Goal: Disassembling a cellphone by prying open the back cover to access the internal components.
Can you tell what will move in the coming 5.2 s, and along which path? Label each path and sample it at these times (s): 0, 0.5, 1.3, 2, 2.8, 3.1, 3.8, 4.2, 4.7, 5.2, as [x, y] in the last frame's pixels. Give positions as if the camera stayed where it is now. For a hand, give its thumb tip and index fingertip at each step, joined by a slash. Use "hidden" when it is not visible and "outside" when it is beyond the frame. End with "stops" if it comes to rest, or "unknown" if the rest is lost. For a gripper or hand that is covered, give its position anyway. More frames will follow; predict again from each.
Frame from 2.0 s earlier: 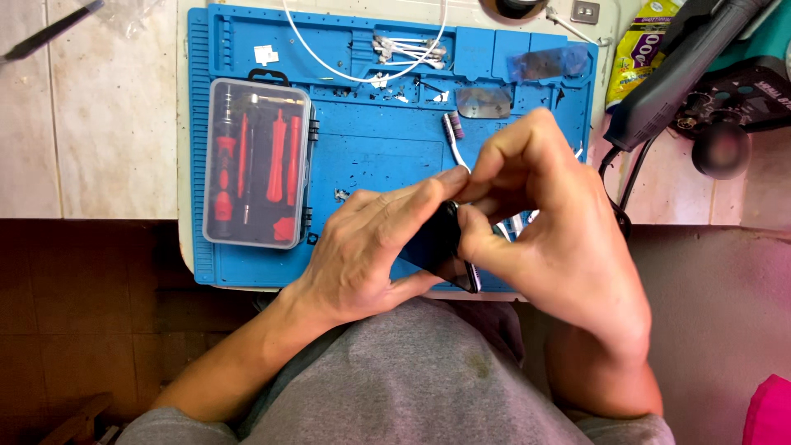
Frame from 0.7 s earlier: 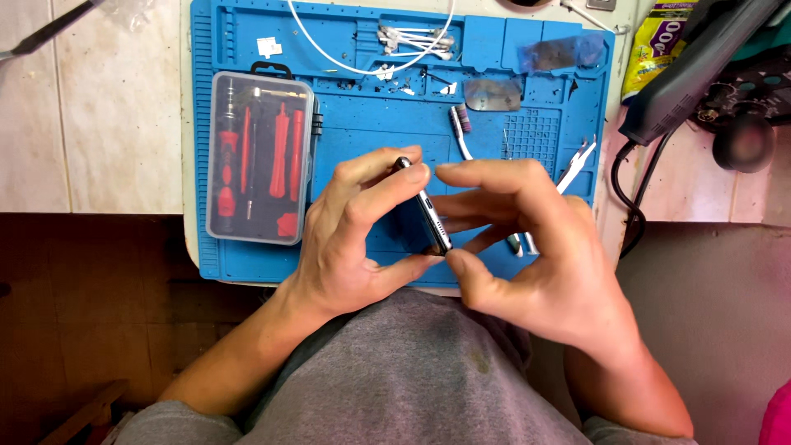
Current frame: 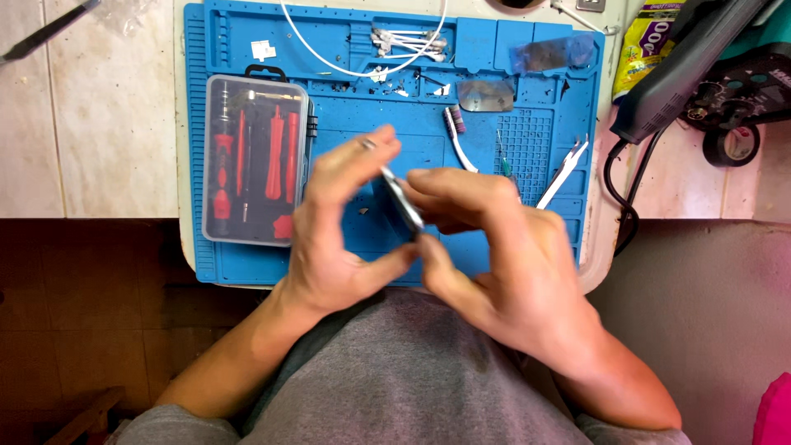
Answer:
smartphone body with yellow-edged battery: [400, 201] [396, 164] [394, 164] [388, 167] [391, 177] [381, 189] [406, 215] [408, 217] [414, 201] [412, 200]
gray phone back cover: [392, 206] [388, 173] [387, 172] [382, 173] [383, 183] [375, 192] [395, 220] [396, 220] [401, 202] [396, 204]
left hand: [423, 237]/[385, 152] [425, 214]/[362, 108] [426, 217]/[366, 109] [413, 218]/[369, 117] [413, 216]/[368, 130] [423, 215]/[370, 139] [419, 238]/[392, 164] [421, 238]/[395, 165] [439, 224]/[395, 153] [447, 245]/[395, 127]
right hand: [424, 245]/[427, 179] [418, 209]/[418, 159] [419, 202]/[419, 159] [406, 219]/[411, 169] [421, 231]/[435, 165] [424, 217]/[392, 183] [433, 238]/[401, 214] [435, 242]/[403, 213] [445, 245]/[430, 157] [431, 258]/[397, 150]

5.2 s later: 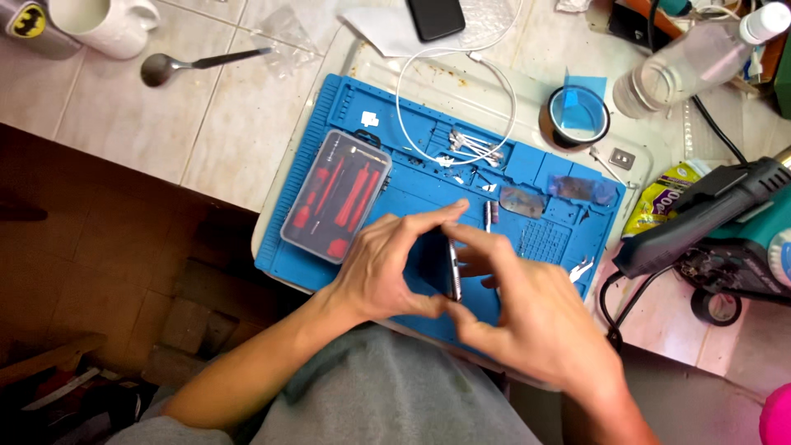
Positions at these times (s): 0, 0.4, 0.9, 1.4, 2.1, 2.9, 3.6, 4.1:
left hand: [463, 306]/[453, 210] [447, 300]/[456, 217] [443, 316]/[463, 226] [460, 317]/[466, 223] [440, 296]/[454, 216] [414, 296]/[465, 227] stops
right hand: [449, 311]/[451, 227] [456, 310]/[459, 231] [450, 320]/[450, 250] [451, 321]/[456, 231] [456, 303]/[458, 222] [432, 304]/[460, 232] [420, 304]/[462, 236] [422, 304]/[464, 235]

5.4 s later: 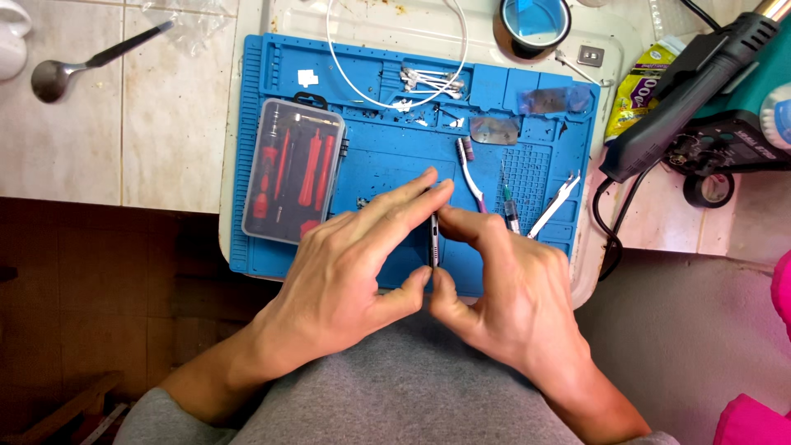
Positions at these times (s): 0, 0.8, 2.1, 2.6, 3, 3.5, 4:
smartphone body with yellow-edged battery: [435, 239] [434, 232] [430, 228] [440, 235] [450, 235] [448, 233] [449, 256]
gray phone back cover: [433, 239] [430, 232] [426, 228] [436, 235] [446, 235] [442, 236] [438, 256]
left hand: [421, 269]/[444, 185] [424, 258]/[432, 179] [417, 275]/[419, 169] [429, 274]/[436, 185] [448, 266]/[445, 185] [452, 268]/[443, 206] [444, 280]/[449, 215]
right hand: [440, 268]/[447, 209] [443, 270]/[455, 186] [443, 277]/[455, 164] [451, 280]/[456, 160] [460, 286]/[460, 163] [463, 271]/[453, 159] [462, 222]/[445, 132]

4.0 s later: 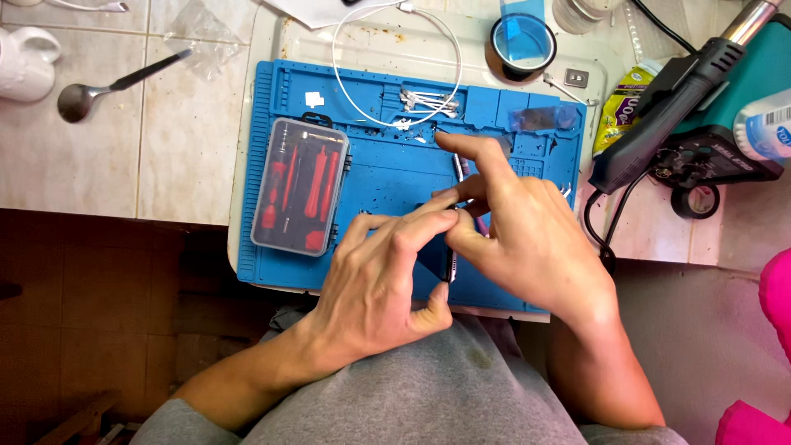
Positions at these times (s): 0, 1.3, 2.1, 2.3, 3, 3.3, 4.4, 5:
smartphone body with yellow-edged battery: [446, 256] [417, 205] [430, 199] [431, 197] [430, 194] [431, 193] [412, 196] [416, 197]
gray phone back cover: [436, 256] [417, 207] [430, 203] [431, 200] [430, 196] [431, 196] [411, 201] [416, 204]
left hand: [442, 280]/[446, 216] [409, 210]/[410, 205] [414, 212]/[419, 199] [413, 212]/[418, 199] [411, 210]/[417, 193] [401, 190]/[418, 187] [399, 203]/[372, 186] [401, 205]/[379, 187]
right hand: [458, 224]/[441, 142] [439, 201]/[458, 205] [436, 207]/[455, 200] [433, 204]/[455, 199] [433, 199]/[456, 190] [431, 202]/[457, 196] [427, 214]/[445, 211] [424, 221]/[443, 201]

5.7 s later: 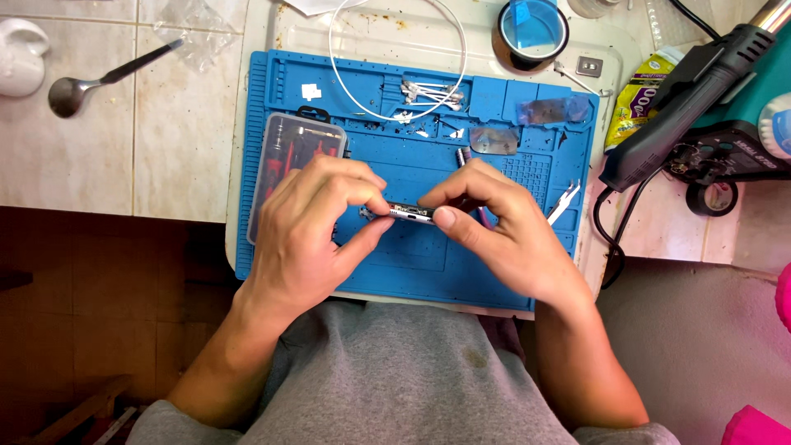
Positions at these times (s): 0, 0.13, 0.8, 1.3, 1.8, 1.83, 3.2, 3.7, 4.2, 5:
smartphone body with yellow-edged battery: [410, 210] [409, 209] [413, 199] [432, 191] [436, 198] [436, 198] [436, 208] [453, 201] [464, 202] [471, 210]
gray phone back cover: [410, 216] [408, 215] [401, 210] [408, 202] [411, 199] [411, 199] [391, 192] [394, 171] [401, 167] [406, 177]
left hand: [389, 208]/[379, 206] [384, 207]/[377, 209] [404, 229]/[376, 178] [416, 248]/[382, 156] [402, 255]/[401, 154] [403, 257]/[401, 154] [383, 206]/[396, 151] [388, 189]/[398, 139] [372, 160]/[404, 134] [393, 182]/[407, 131]
right hand: [437, 212]/[425, 210] [436, 208]/[423, 208] [428, 220]/[412, 197] [449, 210]/[415, 161] [413, 245]/[418, 163] [414, 245]/[418, 164] [480, 176]/[428, 167] [510, 176]/[454, 156] [498, 189]/[471, 165] [501, 192]/[482, 170]

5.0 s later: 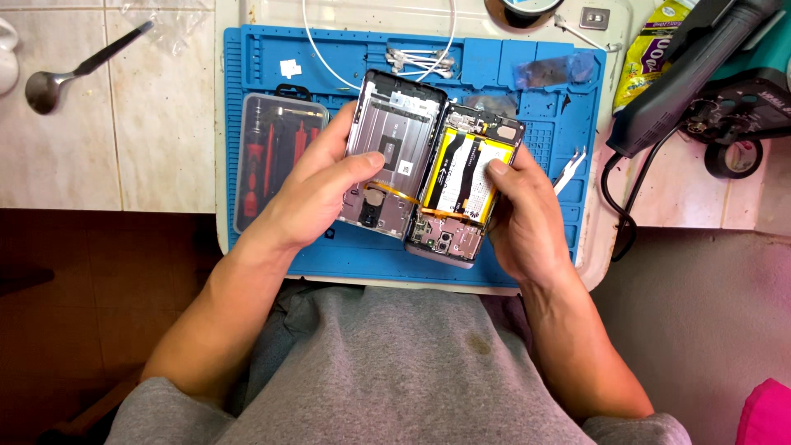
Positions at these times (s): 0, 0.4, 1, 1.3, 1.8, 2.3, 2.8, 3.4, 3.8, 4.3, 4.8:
smartphone body with yellow-edged battery: [465, 185] [461, 204] [451, 217] [448, 212] [439, 226] [448, 205] [460, 199] [468, 194] [477, 182] [471, 188] [469, 187]
gray phone back cover: [391, 153] [412, 156] [424, 167] [428, 168] [438, 186] [454, 164] [483, 143] [513, 140] [524, 128] [508, 134] [504, 135]
left hand: [376, 159]/[389, 102] [401, 153]/[416, 88] [407, 164]/[423, 93] [401, 165]/[424, 77] [406, 159]/[408, 93] [393, 179]/[397, 117] [406, 166]/[398, 118] [407, 179]/[406, 179] [442, 215]/[431, 185] [434, 199]/[433, 214] [435, 193]/[427, 212]
right hand: [495, 164]/[475, 141] [478, 177]/[455, 147] [472, 172]/[455, 145] [462, 172]/[449, 146] [471, 159]/[460, 146] [488, 158]/[460, 144] [495, 155]/[489, 127] [523, 152]/[518, 123] [534, 137]/[528, 117] [519, 143]/[519, 132] [516, 142]/[520, 131]

